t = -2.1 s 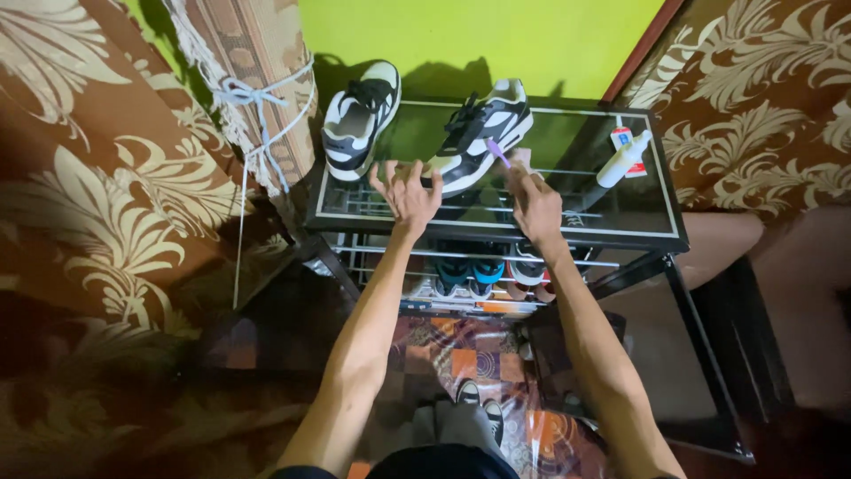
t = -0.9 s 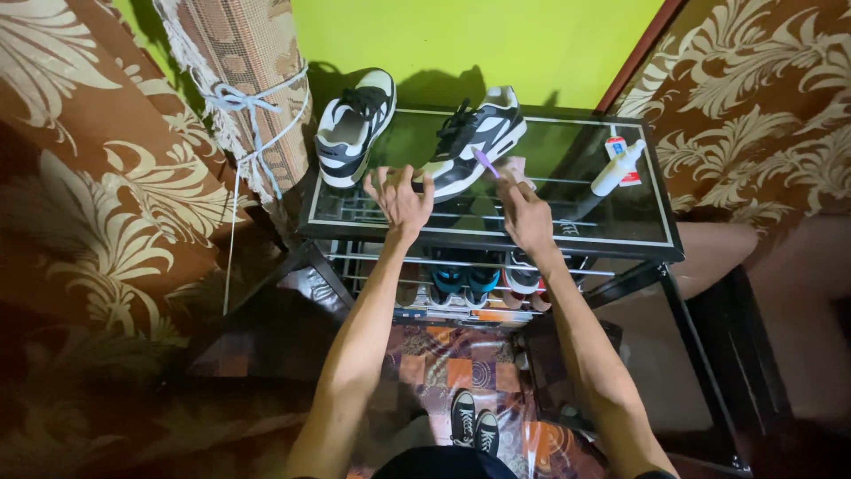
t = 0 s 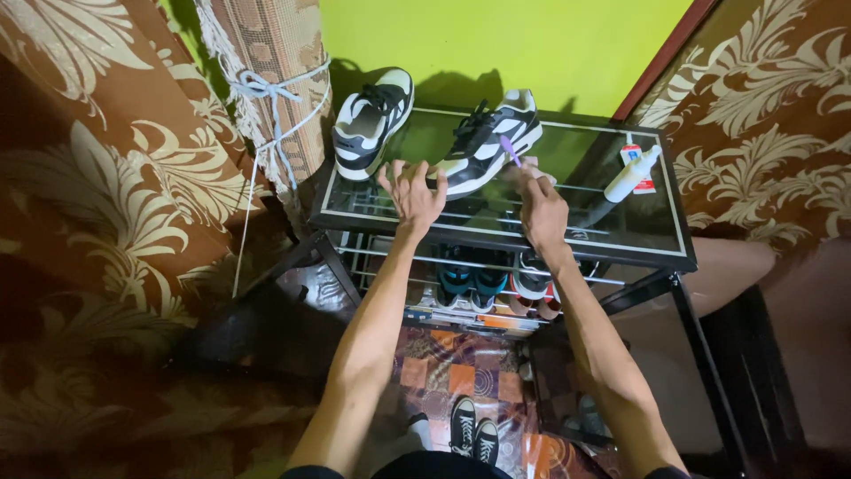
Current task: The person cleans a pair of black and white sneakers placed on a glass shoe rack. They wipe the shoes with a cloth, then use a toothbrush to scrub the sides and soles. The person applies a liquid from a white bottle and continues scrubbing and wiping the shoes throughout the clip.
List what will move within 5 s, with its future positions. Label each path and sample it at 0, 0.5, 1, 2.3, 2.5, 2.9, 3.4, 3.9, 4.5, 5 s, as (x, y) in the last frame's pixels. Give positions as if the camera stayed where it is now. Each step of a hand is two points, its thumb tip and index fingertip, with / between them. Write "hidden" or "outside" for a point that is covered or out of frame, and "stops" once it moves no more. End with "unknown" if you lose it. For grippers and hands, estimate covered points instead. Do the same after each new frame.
purple toothbrush: (516, 161) (503, 168) (493, 182) (477, 195) (492, 178) (481, 192) (489, 190) (483, 196) (520, 157) (515, 155)
left hand: (442, 170)/(433, 175) (443, 169)/(432, 177) (438, 168)/(430, 174) (434, 166)/(429, 176) (430, 163)/(426, 175) (423, 161)/(422, 176) stops
right hand: (525, 190)/(522, 190) (519, 196)/(509, 182) (508, 208)/(499, 198) (494, 214)/(498, 216) (507, 204)/(503, 199) (497, 208)/(497, 213) (505, 200)/(499, 203) (499, 204)/(500, 209) (531, 180)/(527, 179) (529, 182)/(524, 176)

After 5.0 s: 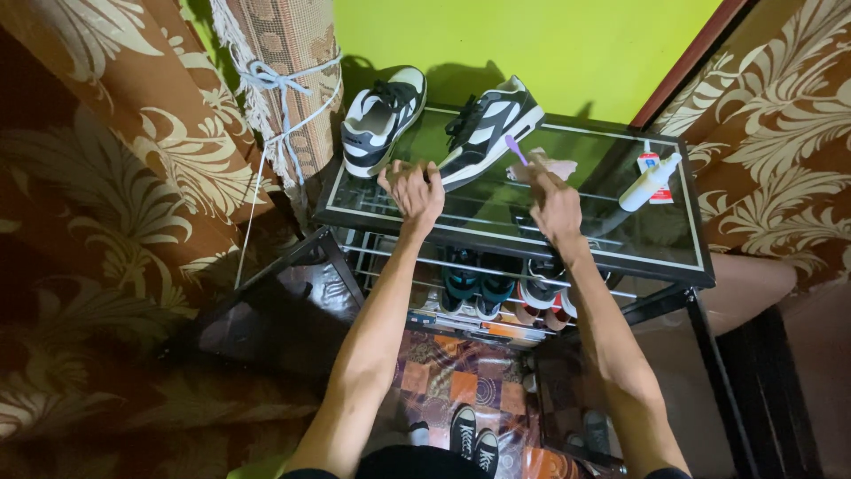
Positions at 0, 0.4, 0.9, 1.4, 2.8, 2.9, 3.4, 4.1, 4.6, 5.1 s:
black and white sneaker: (489, 132) (491, 143) (493, 139) (493, 137) (503, 143) stops
purple toothbrush: (524, 160) (522, 168) (565, 150) (524, 168) (468, 188) (475, 185) (599, 145) (589, 177) (589, 182) (588, 188)
pink cloth: (543, 169) (543, 169) (543, 169) (543, 169) (543, 169) (543, 169) (543, 169) (543, 169) (550, 182) (514, 164)
left hand: (431, 160)/(429, 178) (430, 160)/(426, 171) (433, 154)/(424, 167) (443, 154)/(424, 152) (451, 164)/(441, 165) (451, 163)/(440, 166) (451, 162)/(440, 164) (449, 156)/(440, 152) (451, 158)/(441, 157) (450, 165)/(440, 163)
right hand: (538, 187)/(532, 180) (531, 186)/(539, 199) (564, 176)/(560, 159) (532, 188)/(533, 193) (495, 199)/(487, 197) (501, 197)/(492, 195) (601, 181)/(598, 159) (584, 196)/(588, 177) (567, 171)/(570, 182) (503, 183)/(534, 150)

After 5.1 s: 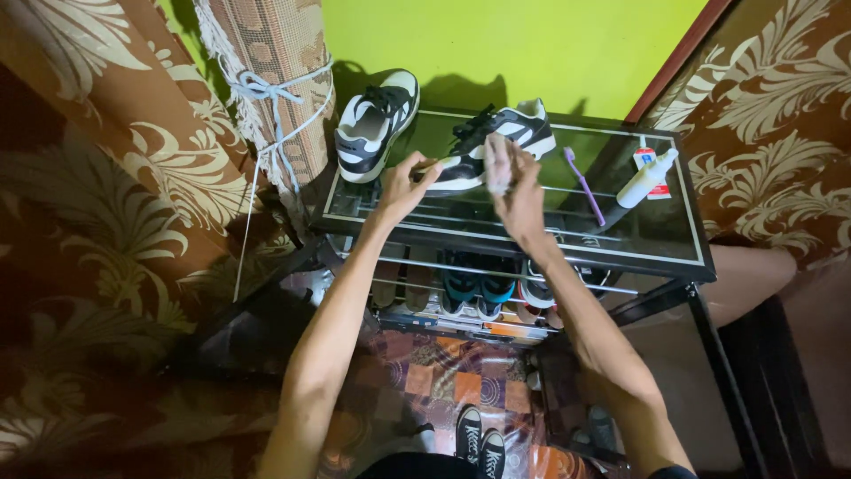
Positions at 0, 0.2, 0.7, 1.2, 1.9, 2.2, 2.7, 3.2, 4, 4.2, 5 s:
black and white sneaker: (492, 144) (496, 140) (487, 143) (488, 138) (491, 139) (483, 136) (475, 143) (475, 141) (483, 147) stops
pink cloth: (499, 165) (484, 170) (489, 152) (461, 164) (453, 168) (468, 152) (515, 131) (482, 132) (500, 126) (486, 134) (515, 132)
left hand: (443, 168)/(433, 167) (442, 169)/(431, 171) (441, 166)/(430, 172) (438, 160)/(429, 168) (442, 165)/(434, 166) (443, 162)/(434, 162) (436, 161)/(433, 155) (452, 166)/(449, 142) (454, 177)/(454, 150) stops
right hand: (497, 184)/(526, 151) (485, 194)/(468, 162) (496, 171)/(474, 154) (462, 185)/(449, 171) (455, 189)/(444, 178) (477, 166)/(468, 160) (516, 148)/(503, 126) (493, 157)/(470, 140) (504, 152)/(490, 143) (490, 160)/(477, 150) (526, 157)/(513, 130)

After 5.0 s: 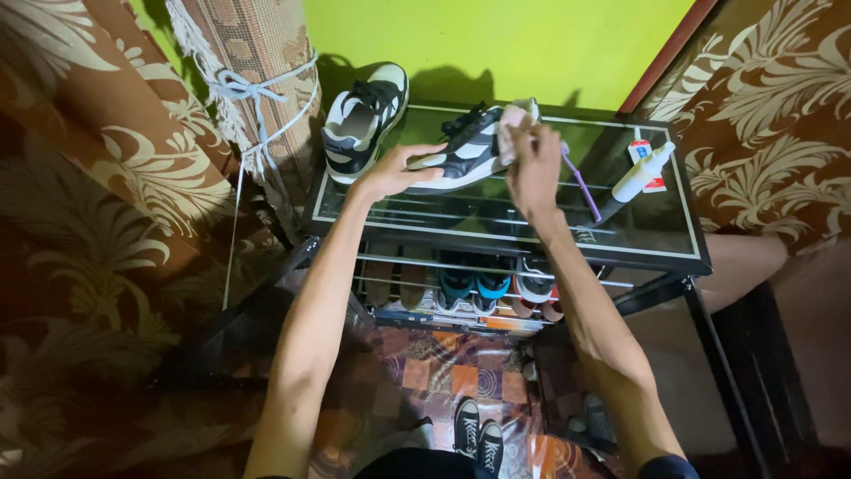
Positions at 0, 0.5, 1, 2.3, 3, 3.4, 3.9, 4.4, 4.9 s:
black and white sneaker: (473, 146) (477, 147) (476, 149) (474, 144) (470, 148) (477, 149) (492, 144) (483, 141) (483, 143)
pink cloth: (515, 132) (525, 125) (524, 162) (495, 172) (522, 160) (508, 171) (544, 170) (544, 168) (487, 181)
left hand: (446, 176)/(447, 151) (444, 173)/(443, 149) (443, 174)/(441, 152) (438, 167)/(434, 147) (441, 175)/(438, 152) (447, 178)/(445, 152) (468, 184)/(470, 156) (460, 178)/(456, 156) (458, 189)/(461, 169)
right hand: (520, 155)/(507, 128) (526, 141)/(513, 131) (511, 170)/(510, 156) (499, 194)/(481, 162) (514, 188)/(506, 149) (510, 188)/(508, 157) (546, 183)/(558, 154) (545, 175)/(546, 148) (502, 192)/(473, 177)

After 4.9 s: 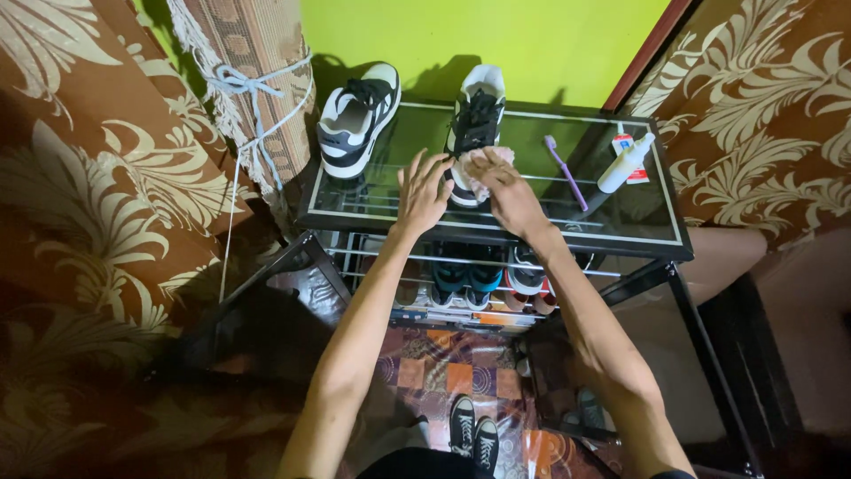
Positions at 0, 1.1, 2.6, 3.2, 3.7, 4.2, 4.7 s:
pink cloth: (481, 170) (501, 190) (529, 197) stops
white spray bottle: (625, 164) (625, 164) (618, 158) (535, 210) (538, 213) (566, 192) (634, 169)
right hand: (496, 181)/(467, 166) (510, 212)/(497, 207) (619, 144)/(639, 143) (505, 198)/(521, 223) (510, 205)/(525, 228) (565, 157)/(555, 187) (628, 148)/(642, 150)

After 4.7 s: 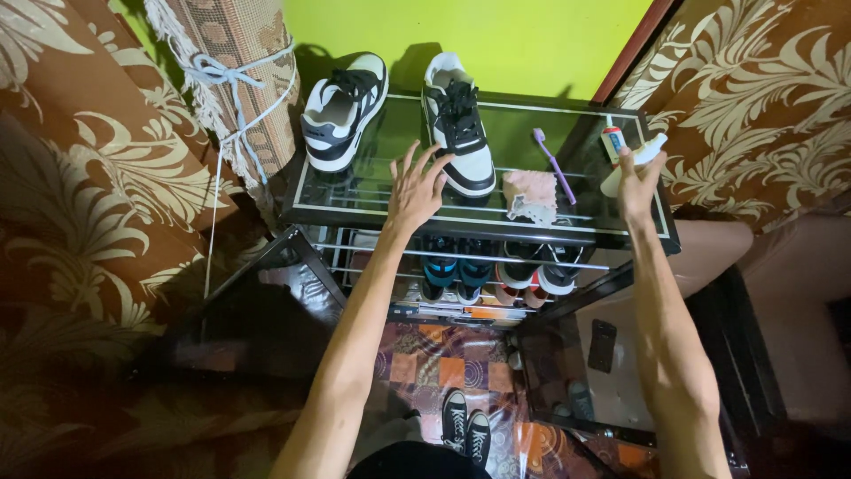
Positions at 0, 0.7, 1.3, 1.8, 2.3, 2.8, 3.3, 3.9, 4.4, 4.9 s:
purple toothbrush: (555, 165) (555, 165) (529, 168) (512, 193) (498, 192) (498, 191) (529, 193) (506, 195) (510, 196) (504, 200)
left hand: (444, 173)/(454, 157) (453, 181)/(466, 160) (454, 183)/(469, 160) (454, 182)/(469, 162) (452, 187)/(469, 164) (444, 196)/(470, 163) (446, 199)/(471, 163) (442, 198)/(463, 165) stops
right hand: (624, 145)/(638, 147) (578, 173)/(586, 173) (551, 179)/(541, 171) (531, 196)/(538, 194) (520, 194)/(527, 193) (518, 193)/(531, 192) (550, 194)/(559, 195) (525, 195)/(537, 197) (527, 198)/(536, 201) (523, 203)/(534, 208)

